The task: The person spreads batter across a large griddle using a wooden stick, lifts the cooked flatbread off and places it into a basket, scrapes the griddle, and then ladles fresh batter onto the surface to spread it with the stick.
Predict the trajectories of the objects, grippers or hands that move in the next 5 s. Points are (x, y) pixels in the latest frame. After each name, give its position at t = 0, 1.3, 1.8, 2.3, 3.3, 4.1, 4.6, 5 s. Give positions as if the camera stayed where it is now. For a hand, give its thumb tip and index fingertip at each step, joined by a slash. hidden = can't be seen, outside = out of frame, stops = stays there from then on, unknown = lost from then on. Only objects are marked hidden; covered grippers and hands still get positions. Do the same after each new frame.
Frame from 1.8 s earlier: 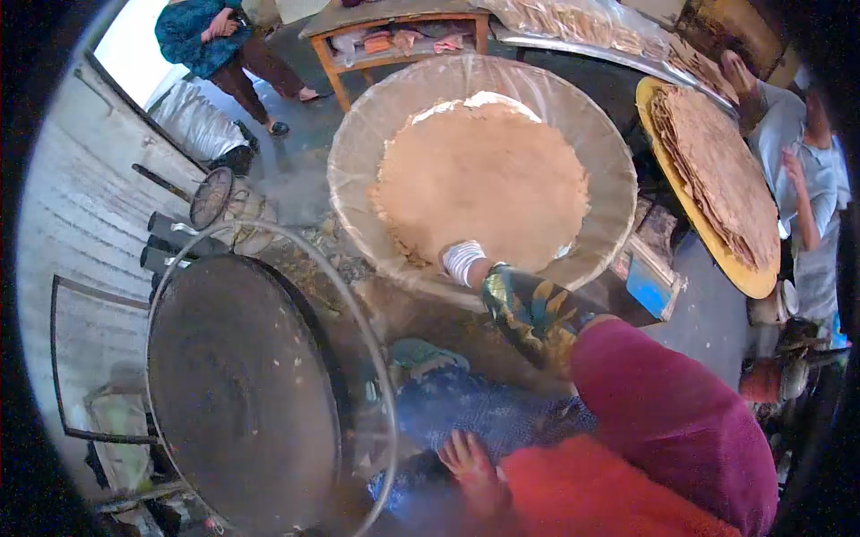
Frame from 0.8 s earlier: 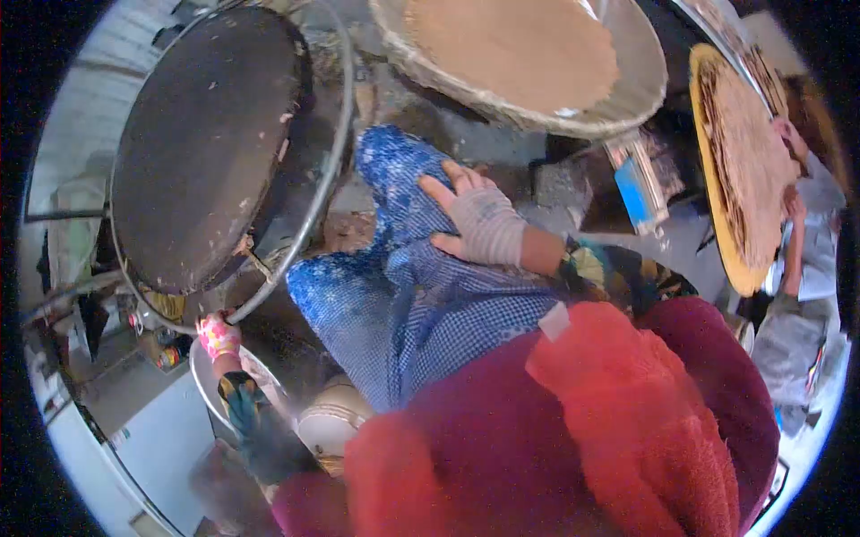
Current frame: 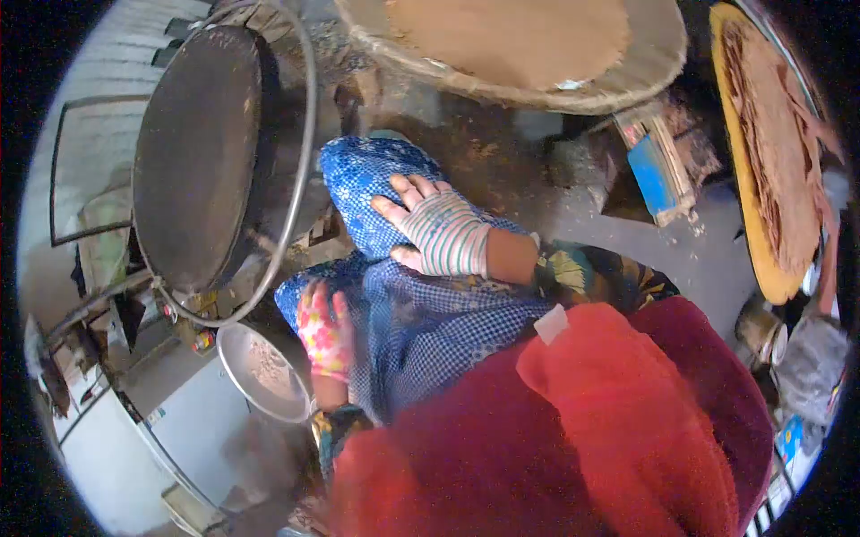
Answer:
left hand: (338, 298)/(321, 283) (326, 215)/(315, 213) (319, 226)/(306, 213) (293, 325)/(265, 312) (274, 303)/(256, 291) unknown
right hand: (400, 251)/(381, 198) (373, 252)/(341, 227) (360, 264)/(337, 225) (357, 148)/(363, 144) (338, 120)/(346, 127) unknown

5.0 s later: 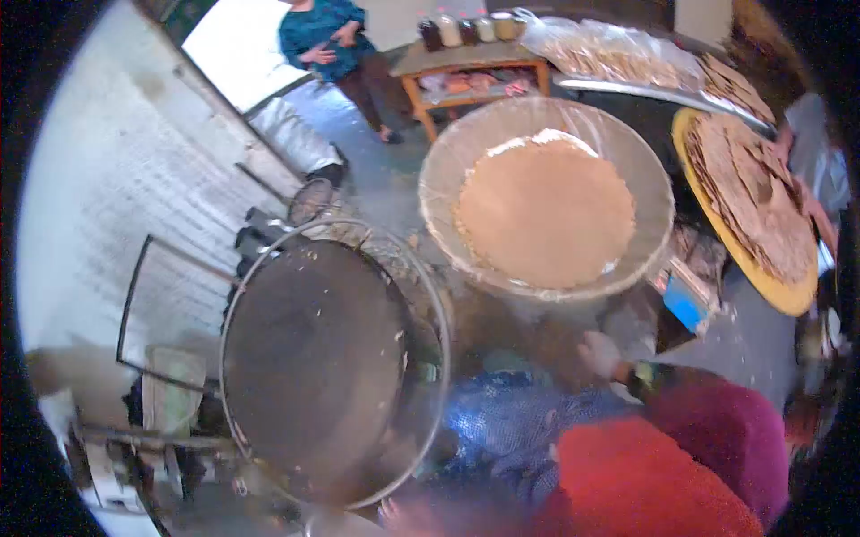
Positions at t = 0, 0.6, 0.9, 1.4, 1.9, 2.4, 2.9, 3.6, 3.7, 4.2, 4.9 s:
blue scraper with metal blade: (684, 303) (630, 354) (576, 394) (427, 467) (365, 387) (361, 413) (366, 412) (321, 485) (311, 492) (638, 294) hidden
left hand: (415, 506)/(390, 500) (441, 512)/(408, 506) (442, 516)/(409, 508) outside outside/(288, 535) (336, 498)/(333, 499) (437, 502)/(413, 493) (396, 510)/(374, 514) (396, 505)/(373, 510) (401, 501)/(374, 506) (439, 517)/(412, 520)
right hand: (581, 349)/(582, 342) (674, 307)/(682, 287) (661, 307)/(660, 301) (447, 440)/(434, 429) (376, 370)/(369, 356) (373, 398)/(366, 383) (376, 398)/(381, 379) (331, 477)/(324, 470) (326, 485)/(320, 481) (643, 289)/(639, 281) (660, 321)/(674, 294)

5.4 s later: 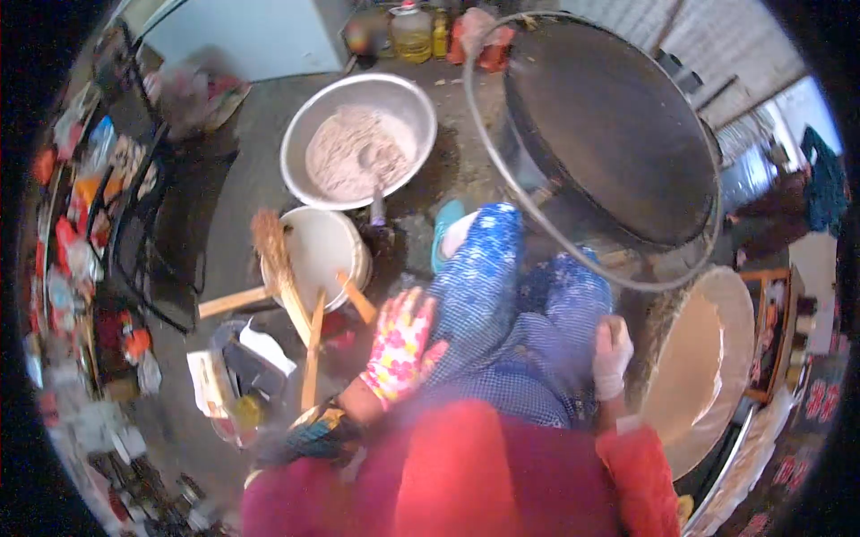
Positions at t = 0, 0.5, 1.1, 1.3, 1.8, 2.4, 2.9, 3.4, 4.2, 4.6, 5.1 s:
long flat wooden spreading stick: (356, 297) (336, 284) hidden hidden hidden (349, 277) (352, 281) (349, 245) (331, 255) (332, 234) (377, 268)
straw hand brush: (281, 273) (281, 273) (281, 273) (281, 273) (281, 273) (281, 273) (281, 273) (279, 269) (317, 259) (267, 271) (271, 255)
left hand: (439, 346)/(426, 301) (358, 377)/(337, 358) (462, 254)/(438, 233) (473, 251)/(454, 241) (418, 214)/(418, 190) (494, 346)/(487, 311) (399, 330)/(401, 327) (305, 290)/(270, 276) (342, 319)/(314, 275) (314, 319)/(271, 295) (345, 266)/(323, 239)
right hand: (600, 330)/(601, 323) (355, 311)/(358, 298) (537, 309)/(548, 290) (590, 379)/(602, 378) (603, 412)/(604, 419) (471, 302)/(473, 284) (376, 296)/(380, 283) (380, 249)/(382, 247) (385, 265)/(389, 265) (426, 265)/(443, 262) (441, 326)/(438, 323)

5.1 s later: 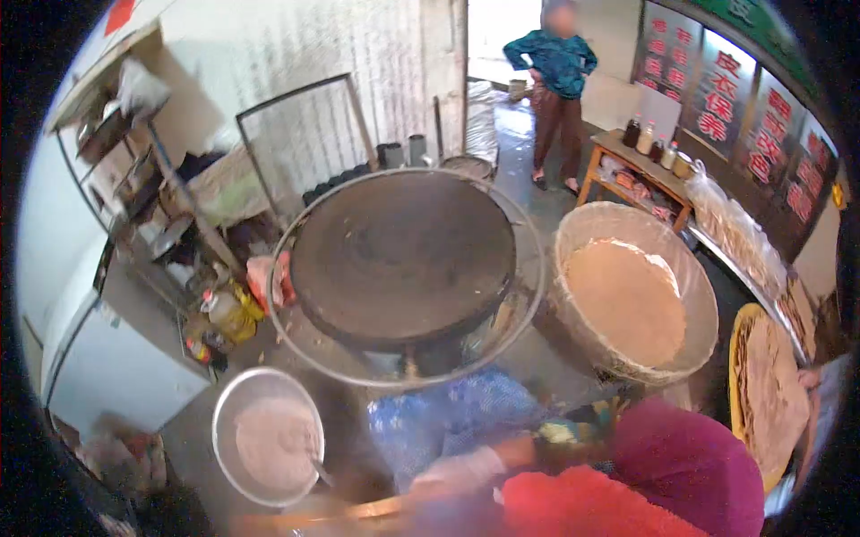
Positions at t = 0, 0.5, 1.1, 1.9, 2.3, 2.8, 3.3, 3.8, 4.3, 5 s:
long flat wooden spreading stick: (352, 513) (382, 371) (375, 371) (380, 364) (379, 368) (384, 362) (377, 363) (391, 366) (434, 329) (505, 372)
metal ladle with blue handle: (313, 459) (313, 459) (295, 456) (290, 453) (303, 473) (301, 455) (316, 442) (324, 481) (302, 499) hidden
left hand: (345, 523)/(315, 519) (308, 501)/(309, 491) (317, 482)/(311, 478) (294, 499)/(287, 477) (328, 511)/(318, 501) (326, 487)/(316, 476) (323, 463)/(321, 456) (338, 524)/(341, 513) (317, 524)/(317, 522) (336, 473)/(339, 469)
right hand: (428, 502)/(425, 502) (480, 437)/(487, 443) (480, 440)/(483, 441) (478, 433)/(481, 435) (478, 434)/(480, 436) (479, 430)/(481, 433) (474, 432)/(478, 434) (469, 439)/(471, 438) (507, 414)/(511, 398) (589, 404)/(591, 393)

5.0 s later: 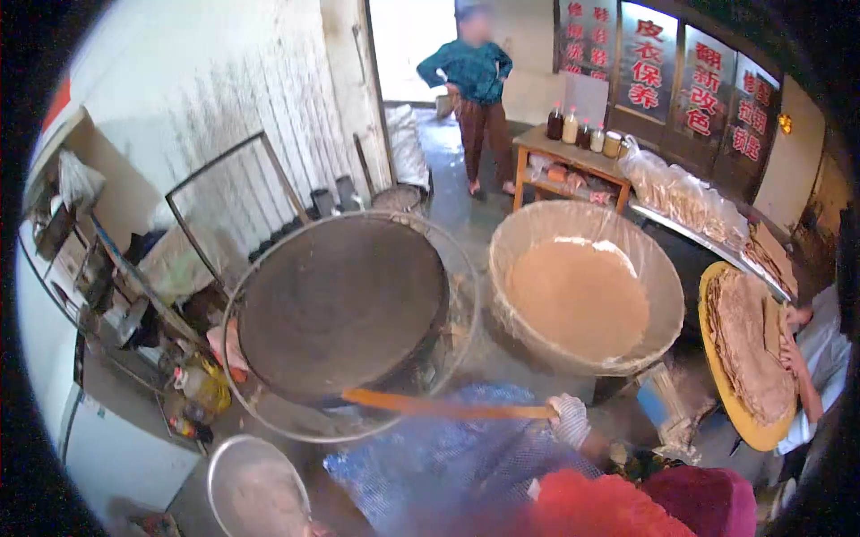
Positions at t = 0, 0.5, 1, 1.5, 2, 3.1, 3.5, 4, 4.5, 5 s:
long flat wooden spreading stick: (450, 408) (475, 253) (349, 338) (344, 365) (409, 283) (423, 273) (451, 256) (389, 318) (380, 363) (401, 320)
metal ladle with blue handle: hidden hidden (304, 524) (274, 534) (250, 444) (370, 355) (363, 338) (316, 374) outside outside
left hand: (321, 526)/(324, 521) (315, 534)/(318, 536) (313, 535)/outside outside (284, 501)/(264, 483) (356, 421)/(360, 393) (377, 413)/(368, 385) (347, 454)/(342, 437) outside (403, 442)/(382, 423)
right hand: (550, 418)/(550, 407) (502, 418)/(502, 417) (450, 410)/(464, 411) (414, 433)/(416, 434) (449, 341)/(457, 337) (451, 328)/(459, 324) (463, 311)/(461, 312) (466, 356)/(469, 358) (458, 373)/(469, 372) (460, 346)/(470, 346)

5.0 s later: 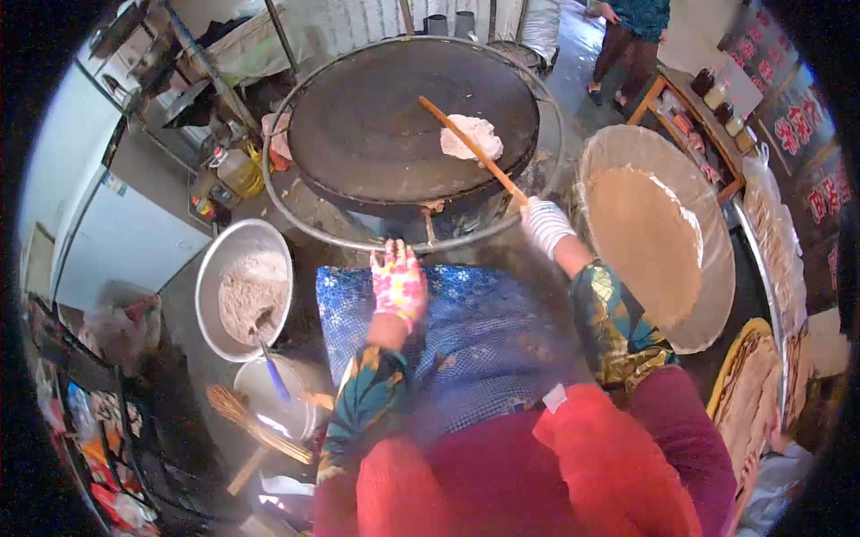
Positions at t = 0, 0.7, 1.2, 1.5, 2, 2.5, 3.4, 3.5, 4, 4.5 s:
long flat wooden spreading stick: (476, 150) (479, 145) (455, 159) (463, 146) (495, 137) (469, 161) (456, 153) (476, 137) (461, 146) (492, 136)
left hand: (414, 275)/(404, 246) (416, 271)/(402, 246) (397, 266)/(386, 246) (386, 261)/(369, 245) (356, 256)/(341, 239) (446, 268)/(432, 242) (417, 265)/(400, 240) (436, 268)/(423, 242) (408, 271)/(387, 244) (393, 268)/(373, 242)
right hand: (523, 206)/(532, 213) (526, 199)/(536, 204) (527, 202)/(537, 206) (531, 195)/(542, 200) (544, 192)/(550, 197) (536, 207)/(545, 211) (525, 200)/(535, 201) (530, 191)/(540, 194) (527, 187)/(533, 192) (539, 189)/(545, 194)

